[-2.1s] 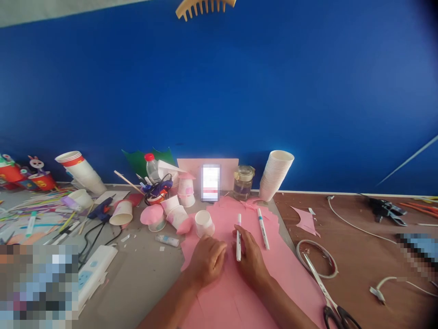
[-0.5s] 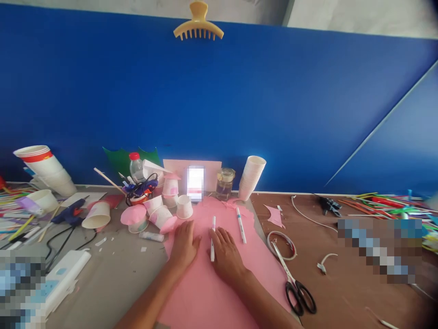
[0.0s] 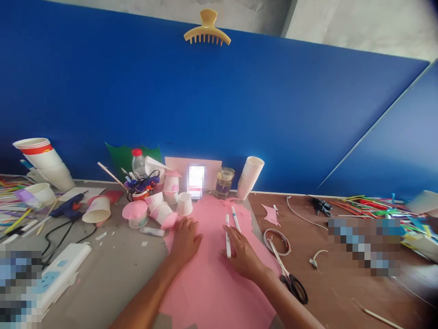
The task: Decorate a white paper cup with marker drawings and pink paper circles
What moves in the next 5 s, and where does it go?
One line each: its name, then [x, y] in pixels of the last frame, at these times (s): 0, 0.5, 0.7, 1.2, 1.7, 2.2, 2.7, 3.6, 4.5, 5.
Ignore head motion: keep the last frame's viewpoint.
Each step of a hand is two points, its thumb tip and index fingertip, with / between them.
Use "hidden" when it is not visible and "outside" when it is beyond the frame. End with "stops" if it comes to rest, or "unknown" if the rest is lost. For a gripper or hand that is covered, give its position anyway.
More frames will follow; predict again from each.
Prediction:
white marker with pink tip: [228, 236] [216, 233] [225, 222] [225, 224] [217, 238] [236, 235] [219, 243] [215, 221] [198, 205] [198, 205]
white marker with blue band: [236, 220] [236, 220] [247, 218] [256, 213] stops
left hand: [198, 233]/[200, 226] [198, 235]/[203, 228] [197, 236]/[203, 228] [197, 235]/[202, 231] [190, 236]/[201, 228] [194, 233]/[200, 226] [193, 228]/[197, 228] [198, 236]/[205, 231] stops
right hand: [225, 250]/[222, 227] [217, 244]/[213, 224] [220, 231]/[216, 215] [224, 229]/[220, 215] [219, 251]/[208, 234] [231, 246]/[229, 229] [217, 260]/[211, 238] [214, 228]/[210, 215] [227, 221]/[221, 209] [245, 236]/[240, 232]

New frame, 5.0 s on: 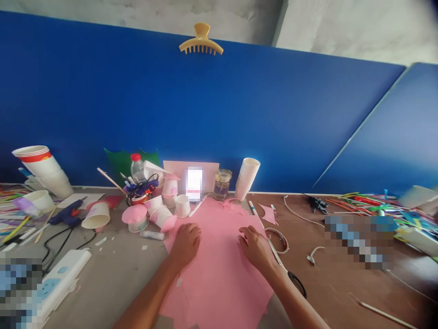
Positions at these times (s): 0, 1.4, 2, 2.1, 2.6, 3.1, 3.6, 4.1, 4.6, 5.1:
thin roll of tape: [276, 240] [294, 217] [198, 255] [198, 255] [201, 256] [215, 264] [209, 264] [204, 267] stops
left hand: [197, 236]/[203, 235] [196, 231]/[201, 231] [189, 222]/[194, 224] [192, 224]/[196, 225] [190, 225]/[195, 221] [195, 236]/[205, 232] [195, 233]/[203, 228] stops
right hand: [244, 236]/[239, 232] [287, 233]/[284, 231] [208, 270]/[202, 275] [208, 270]/[202, 274] [217, 275]/[206, 265] [226, 268]/[224, 272] [215, 278]/[205, 257] [209, 281]/[200, 263] [207, 283]/[200, 262] [207, 280]/[205, 249]

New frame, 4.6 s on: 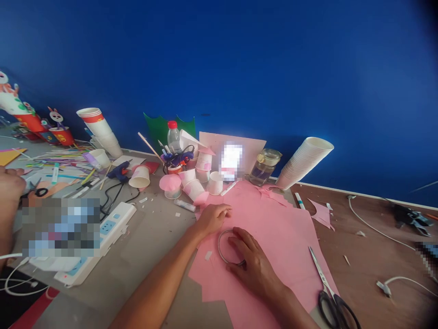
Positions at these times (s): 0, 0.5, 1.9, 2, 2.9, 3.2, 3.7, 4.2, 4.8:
left hand: [225, 211]/[234, 209] [226, 210]/[233, 209] [226, 210]/[233, 209] [226, 210]/[233, 209] [225, 210]/[233, 209] [226, 210]/[233, 209] [226, 210]/[233, 209] [236, 235]/[240, 212] [233, 239]/[240, 218]
right hand: [234, 263]/[228, 242] [236, 262]/[235, 232] [229, 264]/[230, 233] [229, 263]/[230, 233] [232, 264]/[233, 231] [233, 265]/[233, 231] [236, 262]/[232, 233] stops

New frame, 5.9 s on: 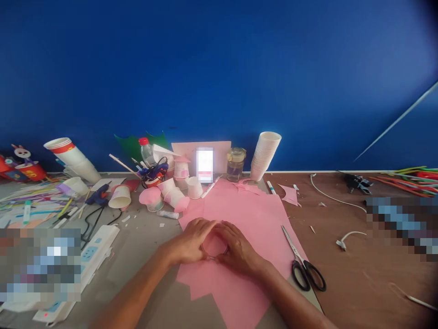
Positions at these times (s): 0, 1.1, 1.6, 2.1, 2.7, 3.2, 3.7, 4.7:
white marker with pink tip: [210, 188] [210, 188] [210, 188] [210, 188] [209, 188] [230, 187] [232, 204] [233, 201]
left hand: [210, 259]/[220, 221] [217, 264]/[219, 224] [216, 267]/[220, 224] [216, 268]/[219, 226] [218, 269]/[220, 226] [217, 268]/[220, 225] [215, 257]/[215, 222] [219, 212]/[224, 221]
right hand: [217, 256]/[210, 230] [217, 257]/[212, 225] [230, 227]/[226, 219] [221, 202]/[215, 197] [210, 191]/[206, 192] [229, 185]/[230, 187] [234, 198]/[235, 201] [223, 203]/[221, 210]

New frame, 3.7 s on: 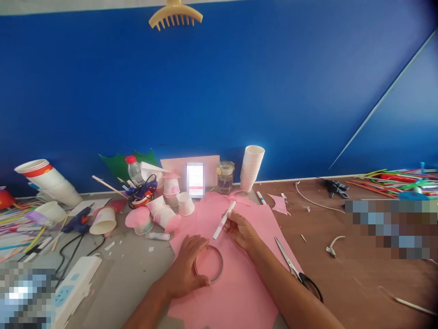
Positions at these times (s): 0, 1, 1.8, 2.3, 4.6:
white marker with pink tip: [224, 220] [225, 217] [227, 222] [224, 220] [275, 197]
left hand: [211, 282]/[209, 241] [213, 230]/[218, 240] [214, 236]/[214, 245] [217, 240]/[219, 257] [243, 276]/[242, 297]
right hand: [227, 213]/[227, 216] [216, 221]/[214, 228] [216, 225]/[209, 236] [222, 231]/[209, 238] [269, 189]/[267, 201]

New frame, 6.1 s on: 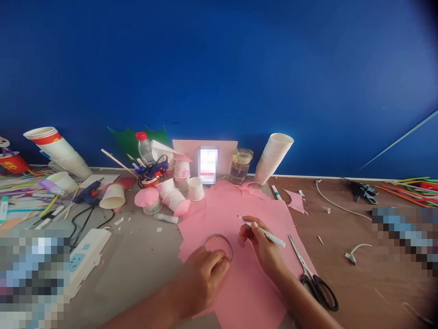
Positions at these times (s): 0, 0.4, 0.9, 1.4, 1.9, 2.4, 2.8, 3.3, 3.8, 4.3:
white marker with pink tip: [266, 234] [264, 234] [262, 235] [260, 237] [255, 236] [221, 217] [211, 218] [207, 220] [203, 224] [216, 216]
left hand: [216, 270]/[232, 269] [223, 266]/[234, 254] [226, 292]/[235, 250] [219, 283]/[231, 247] [227, 292]/[237, 249] [229, 290]/[238, 247] [233, 283]/[237, 249] stops
right hand: [253, 222]/[244, 221] [251, 223]/[244, 221] [248, 224]/[242, 222] [246, 226]/[239, 225] [244, 227]/[233, 226] [213, 223]/[209, 225] [207, 226]/[207, 228] [207, 230]/[206, 231] [205, 233]/[202, 236] [214, 224]/[213, 228]

